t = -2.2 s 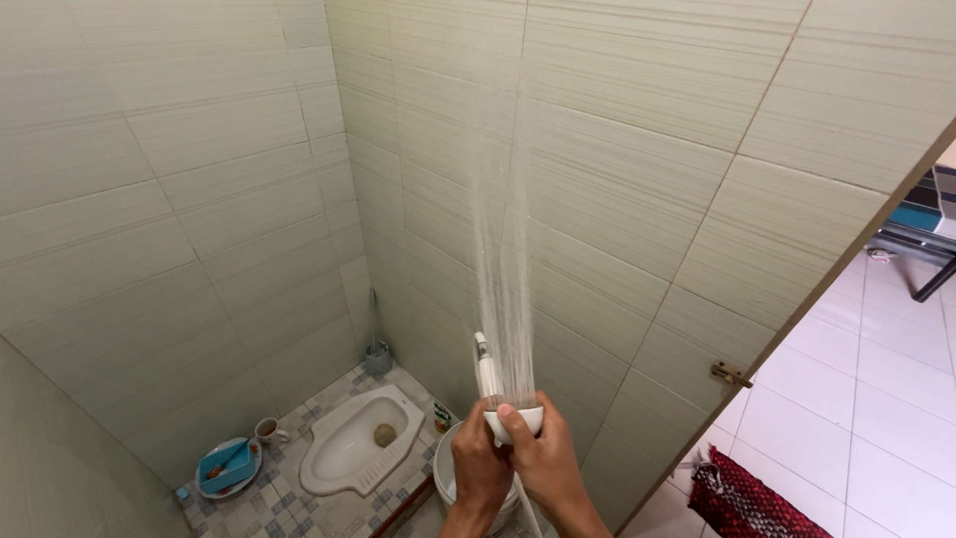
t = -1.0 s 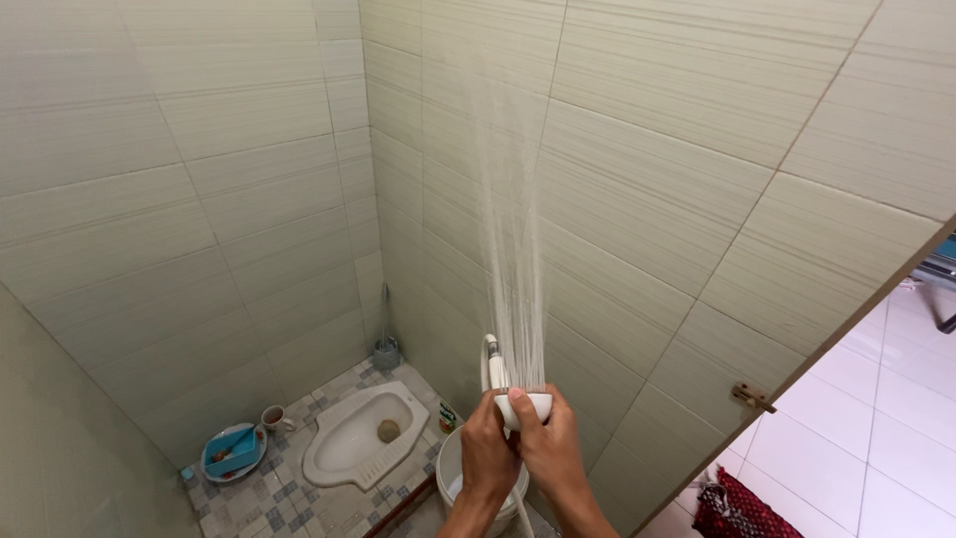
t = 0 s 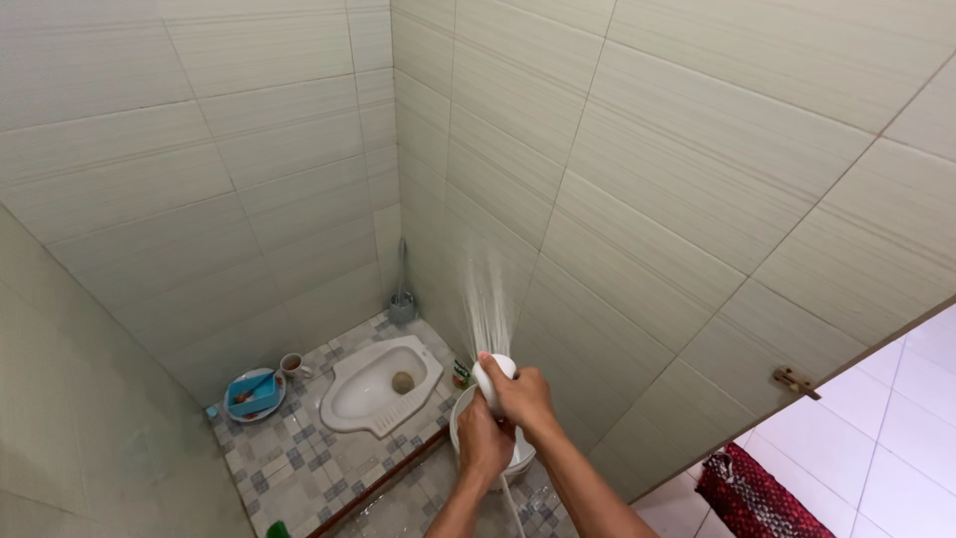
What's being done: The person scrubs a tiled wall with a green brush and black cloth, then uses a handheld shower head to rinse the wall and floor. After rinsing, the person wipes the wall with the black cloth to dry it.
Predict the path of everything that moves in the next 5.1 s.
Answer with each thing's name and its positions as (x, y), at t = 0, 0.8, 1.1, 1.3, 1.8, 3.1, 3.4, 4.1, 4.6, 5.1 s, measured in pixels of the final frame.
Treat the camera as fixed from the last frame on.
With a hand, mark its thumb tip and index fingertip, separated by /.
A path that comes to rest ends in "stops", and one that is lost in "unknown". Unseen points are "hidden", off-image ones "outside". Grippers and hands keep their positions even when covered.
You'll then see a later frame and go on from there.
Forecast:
white handheld shower head: (493, 377) (590, 442) (618, 475) (632, 484) (641, 499) (608, 459) (629, 467) (524, 440) (566, 449) (630, 423)
left hand: (509, 414)/(500, 391) (591, 477)/(588, 454) (620, 512)/(612, 492) (630, 521)/(628, 496) (637, 535)/(634, 514) (619, 465)/(603, 447) (641, 477)/(624, 451) (544, 446)/(533, 440) (583, 461)/(572, 450) (640, 437)/(634, 422)
right hand: (484, 357)/(496, 391) (592, 413)/(584, 451) (623, 450)/(611, 487) (635, 461)/(623, 494) (647, 476)/(631, 507) (598, 469)/(616, 464) (620, 477)/(635, 470) (511, 455)/(540, 449) (552, 455)/(575, 455) (619, 423)/(638, 431)

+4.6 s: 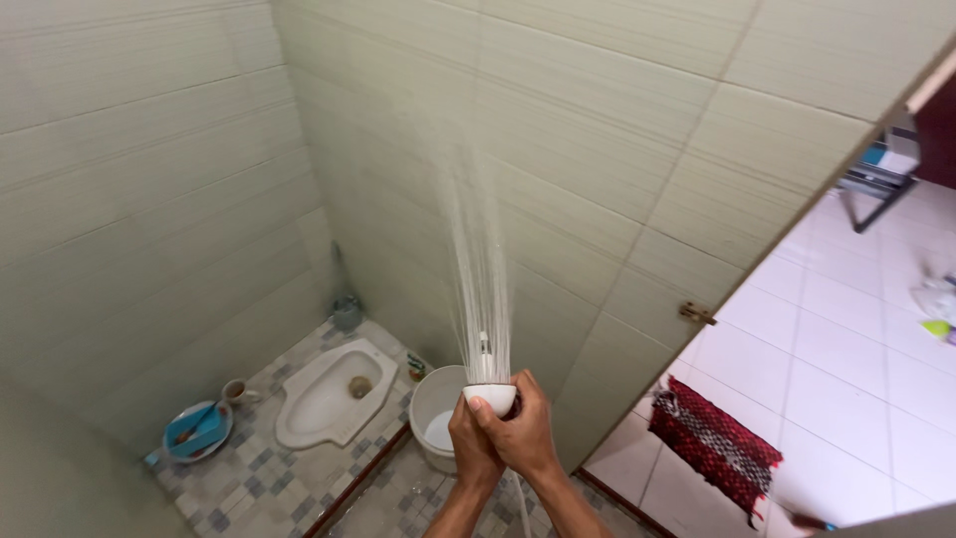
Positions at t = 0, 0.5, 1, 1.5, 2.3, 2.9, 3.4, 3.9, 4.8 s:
white handheld shower head: (488, 393) (545, 358) (550, 301) (551, 294) (550, 289) (545, 309) (524, 361) (542, 426) (518, 427)
left hand: (507, 402)/(497, 394) (556, 370)/(550, 358) (558, 331)/(550, 306) (558, 330)/(552, 301) (547, 329)/(542, 311) (546, 348)/(544, 324) (533, 398)/(527, 378) (565, 461)/(545, 445) (540, 441)/(531, 449)
right hand: (472, 399)/(497, 397) (531, 358)/(553, 365) (538, 298)/(552, 304) (541, 286)/(550, 300) (542, 278)/(547, 303) (536, 301)/(546, 325) (520, 351)/(525, 373) (544, 405)/(542, 427) (593, 496)/(594, 510)

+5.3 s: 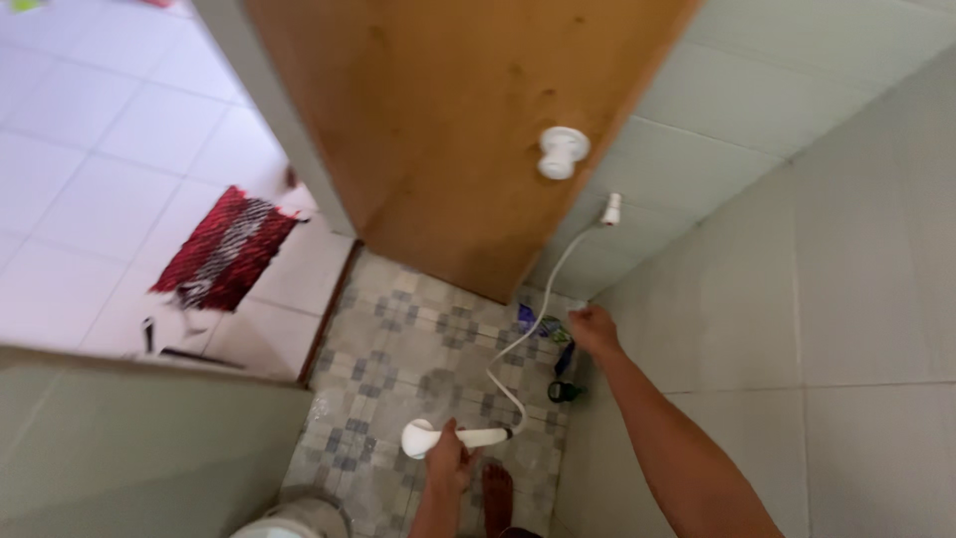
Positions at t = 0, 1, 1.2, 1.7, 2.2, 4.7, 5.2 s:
white handheld shower head: (445, 439) (631, 282) (623, 286) (778, 147) hidden hidden hidden
left hand: (452, 421)/(465, 429) (658, 296)/(637, 309) (638, 299)/(615, 291) (813, 166)/(772, 177) unknown
right hand: (571, 312)/(576, 319) (670, 174)/(656, 184) (666, 199)/(661, 205) (747, 219)/(760, 201) unknown

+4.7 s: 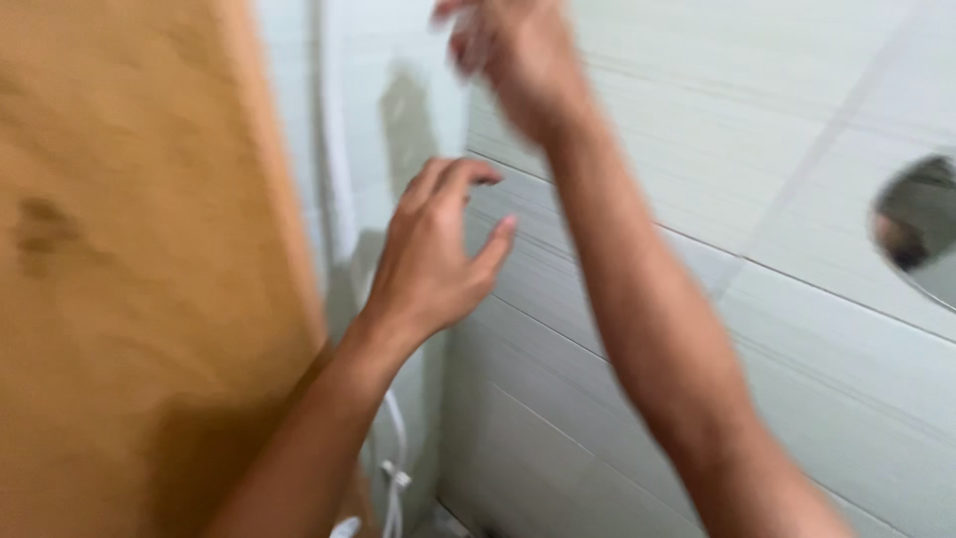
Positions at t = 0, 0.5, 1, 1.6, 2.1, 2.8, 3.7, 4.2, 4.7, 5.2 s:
left hand: (504, 223)/(490, 180) (643, 378)/(613, 383) outside outside outside outside unknown
right hand: (476, 7)/outside (648, 429)/(676, 433) outside unknown

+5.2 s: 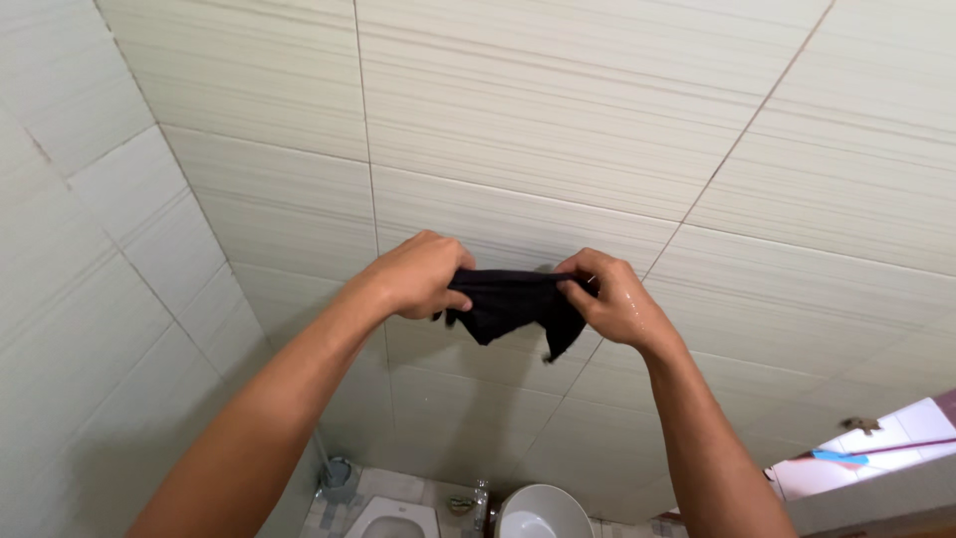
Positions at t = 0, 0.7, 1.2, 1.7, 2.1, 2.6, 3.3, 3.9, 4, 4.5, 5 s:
black cloth: (512, 303) (484, 199) (502, 135) (555, 122) (581, 121) (578, 96) outside outside (205, 28) (386, 99) (715, 162)
left hand: (470, 307)/(466, 278) (462, 147)/(448, 151) (465, 98)/(449, 123) (475, 109)/(464, 102) (463, 122)/(451, 110) (443, 138)/(419, 101) (160, 61)/outside (114, 36)/outside (129, 41)/outside (162, 60)/outside (222, 66)/outside
right hand: (562, 284)/(557, 278) (579, 186)/(573, 187) (576, 113)/(597, 125) (570, 105)/(635, 93) (624, 90)/(671, 79) (567, 48)/(633, 59) outside (155, 32)/outside (181, 86)/(164, 30) (352, 116)/(373, 79) (671, 144)/(739, 122)

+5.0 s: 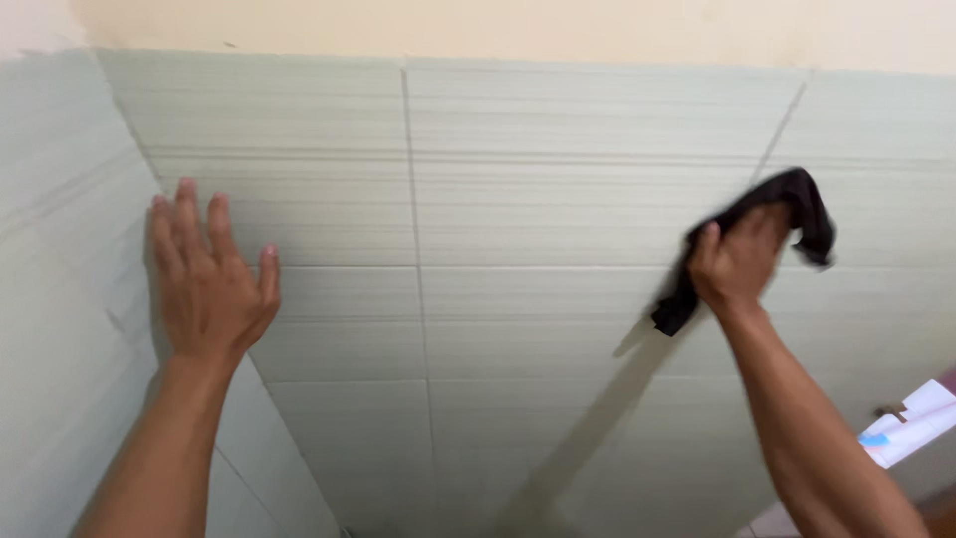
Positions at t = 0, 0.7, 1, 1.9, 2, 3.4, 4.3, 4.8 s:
black cloth: (747, 232) (748, 134) (923, 170) outside outside (623, 344) (570, 381) (565, 424)
left hand: (272, 247)/(214, 193) (651, 212)/(639, 151) (763, 219)/(769, 159) (809, 205)/(850, 149) (805, 204)/(849, 149) (593, 308)/(604, 334) (562, 378)/(557, 371) (562, 367)/(557, 381)
right hand: (698, 221)/(756, 194) (701, 146)/(728, 109) (907, 165)/(943, 140) outside outside (637, 327)/(624, 337) (601, 363)/(585, 363) (597, 347)/(584, 351)

